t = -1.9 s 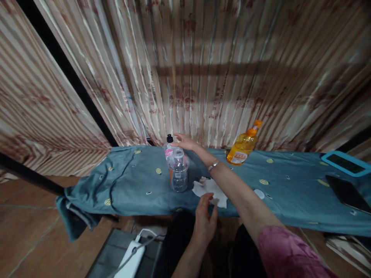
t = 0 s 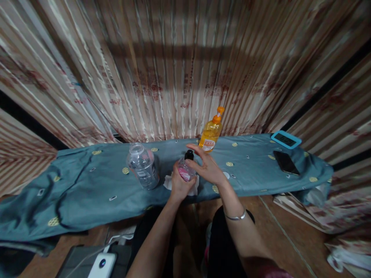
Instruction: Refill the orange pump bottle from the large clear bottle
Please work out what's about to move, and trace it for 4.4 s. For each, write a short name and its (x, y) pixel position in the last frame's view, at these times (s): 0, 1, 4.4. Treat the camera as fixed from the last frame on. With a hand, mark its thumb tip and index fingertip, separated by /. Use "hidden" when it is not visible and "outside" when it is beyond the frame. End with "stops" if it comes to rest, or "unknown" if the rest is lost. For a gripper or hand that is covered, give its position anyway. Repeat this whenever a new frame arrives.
large clear plastic bottle: (144, 167) (144, 167) (205, 212)
left hand: (196, 178)/(182, 162) (195, 177)/(181, 161) (182, 187)/(169, 174)
right hand: (183, 161)/(185, 149) (182, 159)/(189, 152) (189, 233)/(200, 208)

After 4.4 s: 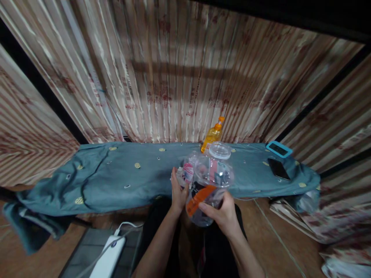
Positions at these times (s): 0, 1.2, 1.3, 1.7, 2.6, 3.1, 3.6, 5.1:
small clear bottle with pink label: (188, 168) (195, 162) stops
large clear plastic bottle: (209, 186) (223, 205) (227, 204) (235, 197) (229, 196) (233, 197) (237, 199) (242, 198)
left hand: (188, 179)/(177, 169) (194, 186)/(195, 165) (191, 170)/(183, 154) (204, 156)/(190, 139) (199, 163)/(199, 156) (199, 163)/(199, 157) (201, 165)/(198, 157) (198, 166)/(197, 156)
right hand: (197, 202)/(204, 191) (247, 231)/(227, 217) (249, 228)/(230, 216) (260, 217)/(236, 209) (254, 211)/(247, 205) unknown

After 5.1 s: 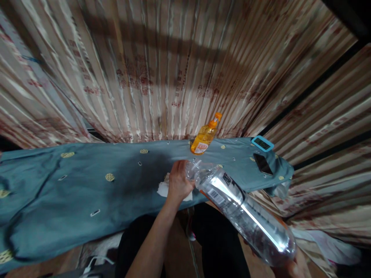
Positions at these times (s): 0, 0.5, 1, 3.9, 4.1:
right hand: (282, 254)/(263, 221) (279, 255)/(266, 220) (288, 254)/(266, 217) (289, 250)/(268, 215) unknown

